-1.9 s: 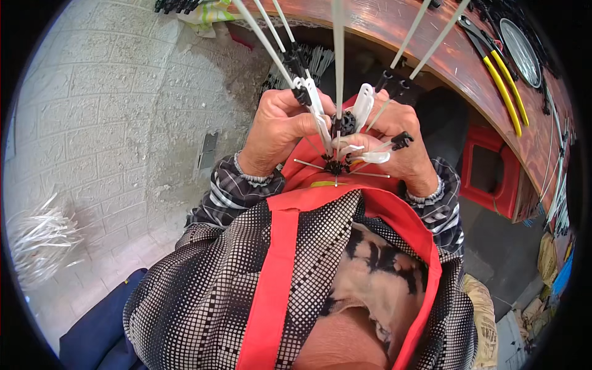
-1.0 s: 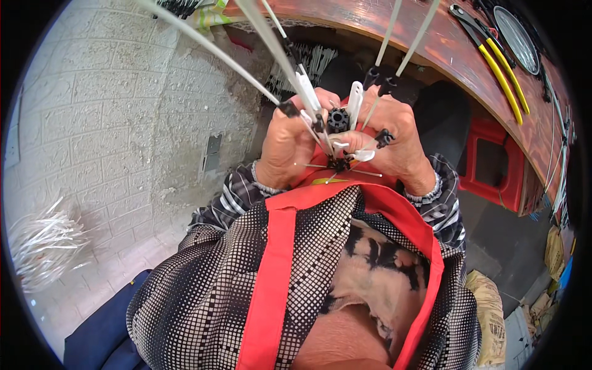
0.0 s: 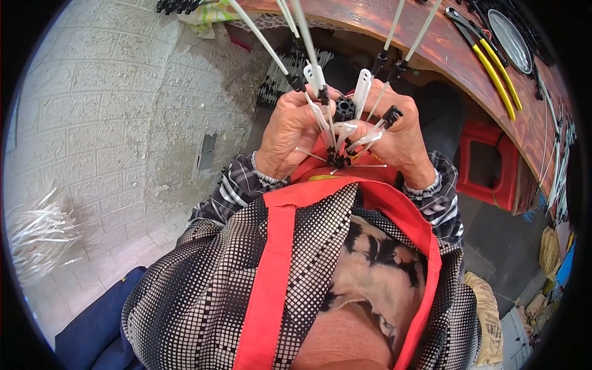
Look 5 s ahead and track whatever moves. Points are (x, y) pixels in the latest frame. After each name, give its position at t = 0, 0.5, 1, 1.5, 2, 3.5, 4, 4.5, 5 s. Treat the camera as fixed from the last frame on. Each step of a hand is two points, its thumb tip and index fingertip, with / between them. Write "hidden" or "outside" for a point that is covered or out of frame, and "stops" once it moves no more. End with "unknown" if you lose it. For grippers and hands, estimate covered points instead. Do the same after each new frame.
white and black umbrella rib frame: (342, 111) (343, 101) (331, 98) (313, 98) (294, 96) (275, 73) (276, 74) (283, 76) (286, 95)
yellow-handled pliers: (487, 54) (487, 54) (487, 54) (487, 54) (487, 54) (495, 59) (366, 91) (368, 80) (367, 95)
left hand: (323, 103)/(332, 94) (324, 108)/(330, 85) (337, 113)/(332, 86) (316, 103)/(315, 81) (301, 102)/(313, 86) (270, 81)/(298, 84) (272, 84)/(317, 53) (303, 95)/(311, 65) (286, 101)/(320, 75)
right hand: (345, 130)/(355, 115) (344, 120)/(363, 112) (335, 113)/(348, 109) (333, 116)/(347, 111) (341, 114)/(332, 84) (497, 73)/(481, 66) (393, 109)/(371, 73) (403, 91)/(366, 49) (396, 102)/(368, 73)

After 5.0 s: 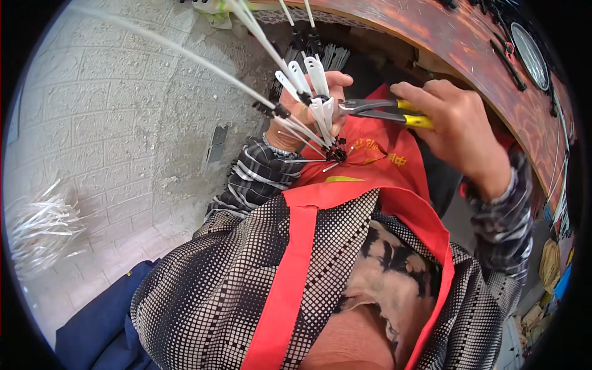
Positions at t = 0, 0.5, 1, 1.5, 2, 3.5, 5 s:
white and black umbrella rib frame: (313, 100) (323, 105) (320, 106) (326, 112) stops
yellow-handled pliers: (398, 111) (401, 122) (409, 120) (393, 149) (397, 153) (393, 137) (392, 148)
left hand: (314, 109)/(348, 80) (317, 119)/(355, 89) (305, 110)/(358, 85) (317, 127)/(365, 112) (322, 119)/(362, 109) (311, 122)/(360, 109) (314, 135)/(368, 104)
right hand: (422, 117)/(399, 85) (422, 145)/(409, 100) (435, 142)/(433, 90) (407, 185)/(404, 144) (416, 176)/(413, 131) (423, 169)/(410, 149) (416, 185)/(414, 188)

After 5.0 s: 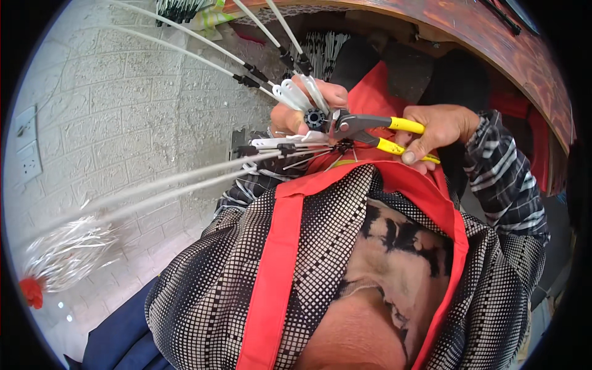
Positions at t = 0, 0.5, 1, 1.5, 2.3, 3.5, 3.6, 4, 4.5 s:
white and black umbrella rib frame: (305, 115) (305, 99) (312, 104) (302, 93) (276, 74) (294, 45) (279, 43) (275, 32) (438, 21)
yellow-handled pliers: (384, 133) (386, 114) (394, 107) (382, 100) (425, 29) (475, 13) stops
left hand: (297, 134)/(343, 96) (296, 113)/(341, 84) (302, 116)/(345, 92) (263, 95)/(331, 73) (268, 80)/(302, 52) (298, 62)/(286, 32) (272, 50)/(261, 26) (260, 25)/(265, 6) (415, 51)/(398, 1)
right hand: (409, 169)/(411, 171) (415, 131)/(427, 121) (441, 112)/(443, 102) (428, 105)/(433, 99) (450, 59)/(469, 53) outside outside (327, 119)/(321, 21) (417, 102)/(438, 76)

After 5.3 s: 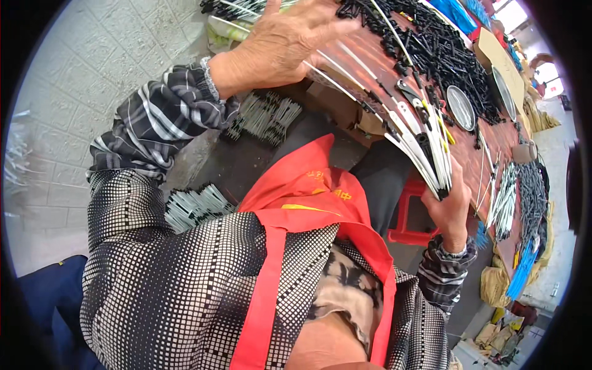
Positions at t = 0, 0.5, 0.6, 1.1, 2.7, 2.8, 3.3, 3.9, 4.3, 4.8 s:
white and black umbrella rib frame: (416, 131) (392, 83) (389, 83) (400, 142) outside outside hidden hidden hidden hidden
left hand: (323, 42)/(347, 16) (398, 109)/(393, 78) (406, 122)/(390, 75) (355, 65)/(362, 36) outside outside outside unknown
right hand: (432, 183)/(446, 151) (369, 146)/(380, 123) (365, 149)/(374, 124) (383, 215)/(376, 176) (334, 153)/(335, 145) (337, 153)/(336, 146) (352, 151)/(349, 145) (324, 140)/(321, 132) (310, 144)/(308, 137) (318, 150)/(318, 142)

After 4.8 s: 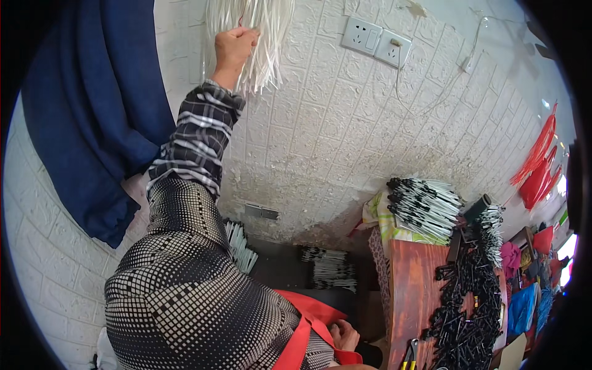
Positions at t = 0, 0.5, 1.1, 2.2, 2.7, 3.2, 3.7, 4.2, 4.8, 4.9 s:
white plastic tie strip: (250, 32) (353, 220) (396, 233) (427, 211) (424, 209) (431, 221) (438, 236) (445, 252) (466, 270) (461, 293)
bundle of white and black umbrella frames: (424, 207) (424, 207) (424, 207) (424, 207) (418, 210) (419, 211) (418, 221) (417, 218) (411, 250) (401, 269)
left hand: (259, 34)/(259, 39) (361, 238)/(349, 243) (404, 218)/(410, 221) (435, 186)/(430, 188) (420, 185)/(417, 185) (421, 179)/(421, 184) (409, 202)/(408, 203) (415, 203)/(419, 205) (402, 227)/(406, 235) (388, 245)/(395, 254)
right hand: (334, 326)/(339, 323) (370, 256)/(380, 242) (413, 279)/(406, 277) (430, 234)/(422, 236) (426, 234)/(420, 234) (431, 236)/(422, 236) (428, 237)/(420, 238) (429, 228)/(421, 230) (433, 270)/(431, 266) (420, 293)/(423, 284)

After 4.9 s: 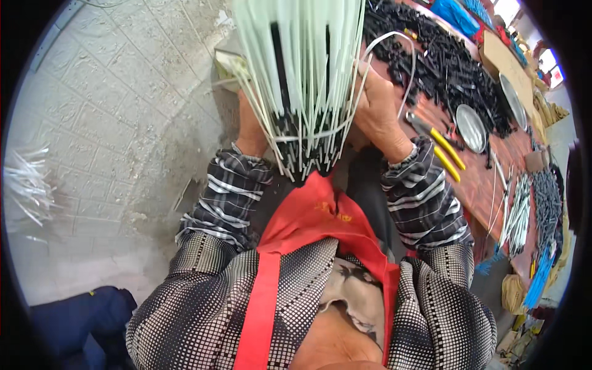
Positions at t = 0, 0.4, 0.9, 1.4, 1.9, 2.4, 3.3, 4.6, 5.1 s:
white plastic tie strip: (388, 34) (385, 137) (391, 176) (346, 148) (346, 150) (313, 149) (340, 185) (342, 193) (343, 196)
bundle of white and black umbrella frames: (303, 83) (322, 172) (312, 200) (300, 215) (295, 216) (300, 219) (302, 217) (304, 216) (303, 222)
left hand: (262, 85)/(280, 81) (297, 157)/(312, 146) (299, 161)/(315, 163) (286, 160)/(299, 157) (330, 165)/(343, 174) (345, 178)/(350, 188) (330, 166)/(334, 184) (290, 171)/(298, 183) (296, 175)/(305, 182)
right hand: (349, 77)/(342, 67) (363, 181)/(362, 164) (371, 182)/(361, 175) (343, 168)/(340, 182) (336, 176)/(335, 178) (335, 163)/(340, 159) (374, 197)/(371, 193) (381, 167)/(377, 180) (365, 239)/(367, 244)

